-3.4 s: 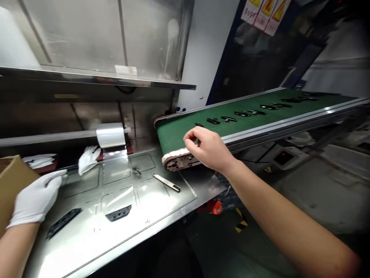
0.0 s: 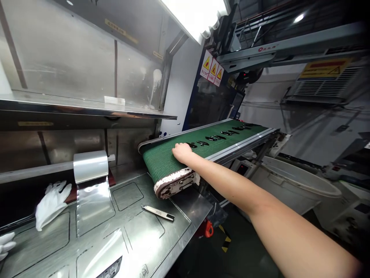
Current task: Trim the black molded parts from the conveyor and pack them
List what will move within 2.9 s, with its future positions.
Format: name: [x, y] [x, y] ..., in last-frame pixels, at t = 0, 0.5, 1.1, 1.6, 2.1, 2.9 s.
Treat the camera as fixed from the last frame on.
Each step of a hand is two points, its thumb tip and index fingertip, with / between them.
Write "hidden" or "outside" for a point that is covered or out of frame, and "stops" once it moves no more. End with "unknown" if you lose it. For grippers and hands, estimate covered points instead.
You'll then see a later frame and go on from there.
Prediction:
black molded part: hidden [160, 168] [162, 274] outside outside outside
right hand: [174, 158]/[176, 153] [172, 170]/[163, 167] outside outside outside outside

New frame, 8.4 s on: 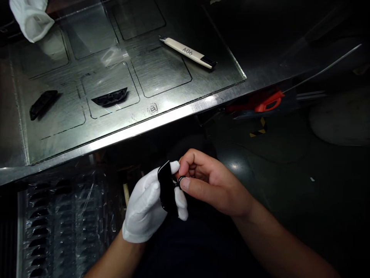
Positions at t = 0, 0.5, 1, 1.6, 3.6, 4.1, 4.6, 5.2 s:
white utility knife: [188, 53] [188, 53] [188, 53] [188, 53] [175, 50] [156, 186] [152, 192] [159, 192]
black molded part: [167, 188] [165, 212] [193, 269] [188, 254] hidden [116, 207] [125, 213] [138, 207]
left hand: [155, 181]/[177, 164] [148, 203]/[177, 184] [179, 256]/[189, 225] [192, 256]/[188, 219] unknown
right hand: [179, 182]/[184, 177] [181, 213]/[177, 202] outside/[207, 267] [195, 254]/[192, 233] [185, 45]/[183, 46] [152, 199]/[138, 195] [150, 204]/[143, 200] [162, 199]/[156, 197]

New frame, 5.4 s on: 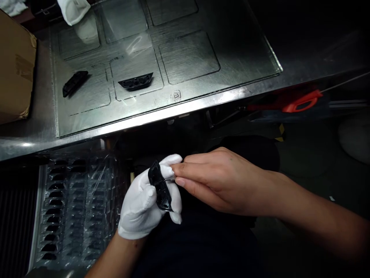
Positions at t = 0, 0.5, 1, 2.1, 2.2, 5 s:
white utility knife: [176, 179] [178, 186] [180, 188] [174, 160] [175, 156] [219, 49]
left hand: [154, 188]/[175, 169] [153, 186]/[178, 167] [152, 177]/[168, 167] [168, 182]/[177, 176] [163, 179]/[175, 171] unknown
right hand: [183, 183]/[174, 182] [185, 191]/[174, 188] [190, 192]/[169, 182] [185, 162]/[174, 156] [185, 160]/[171, 147] unknown

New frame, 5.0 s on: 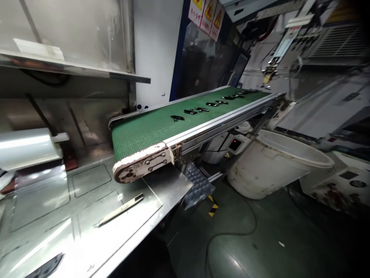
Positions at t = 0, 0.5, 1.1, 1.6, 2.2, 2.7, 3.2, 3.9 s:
orange air blow gun: hidden outside [186, 207] [186, 207] hidden hidden hidden hidden
black molded part: hidden hidden outside outside [40, 228] [43, 225] [31, 241] [33, 240]
black molded part: [46, 267] [46, 267] [46, 267] [46, 267] [52, 262] [29, 258] [33, 256] [33, 255]

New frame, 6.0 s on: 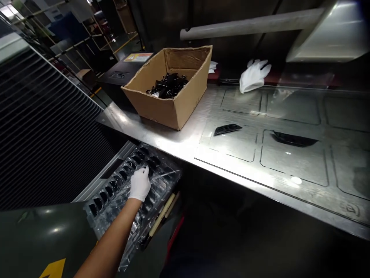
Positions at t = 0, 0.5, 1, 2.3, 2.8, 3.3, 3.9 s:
black molded part: [295, 140] [295, 140] [295, 140] [312, 139] [312, 139] [302, 161] [288, 194]
left hand: [149, 175]/[148, 167] [150, 170]/[145, 167] [160, 169]/[157, 168] [312, 139]/[311, 140] [317, 144]/[316, 144] [315, 137]/[305, 129] [286, 206]/[304, 207]

